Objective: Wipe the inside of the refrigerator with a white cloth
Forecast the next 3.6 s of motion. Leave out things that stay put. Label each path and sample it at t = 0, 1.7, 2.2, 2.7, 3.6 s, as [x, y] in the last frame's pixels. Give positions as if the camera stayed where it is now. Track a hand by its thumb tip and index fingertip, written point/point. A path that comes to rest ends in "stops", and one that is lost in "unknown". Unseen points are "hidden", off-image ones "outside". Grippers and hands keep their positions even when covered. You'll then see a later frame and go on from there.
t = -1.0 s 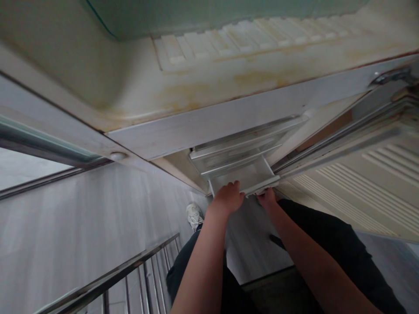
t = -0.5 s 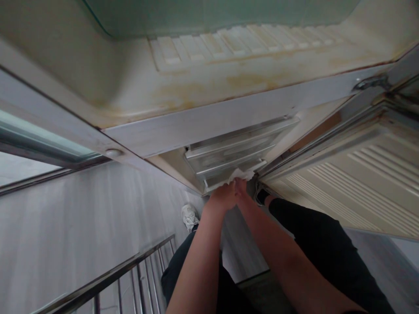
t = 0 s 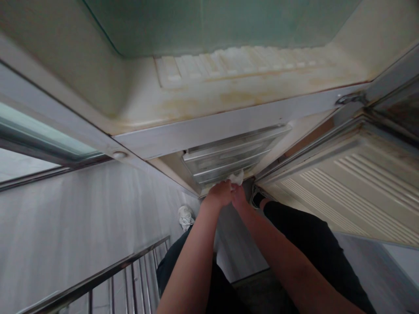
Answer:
white cloth: [236, 178] [402, 279] outside hidden outside
left hand: [235, 191]/[232, 185] outside unknown
right hand: [231, 183]/[229, 180] outside unknown

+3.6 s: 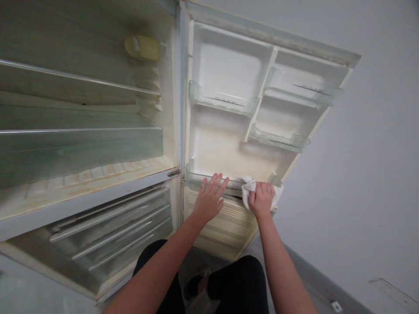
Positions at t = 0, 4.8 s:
upper refrigerator door with clear shelves: [252, 113] [236, 146]
ribbed cream freezer door: [223, 225] [245, 214]
left hand: [223, 200]/[229, 179] [220, 195]/[216, 188]

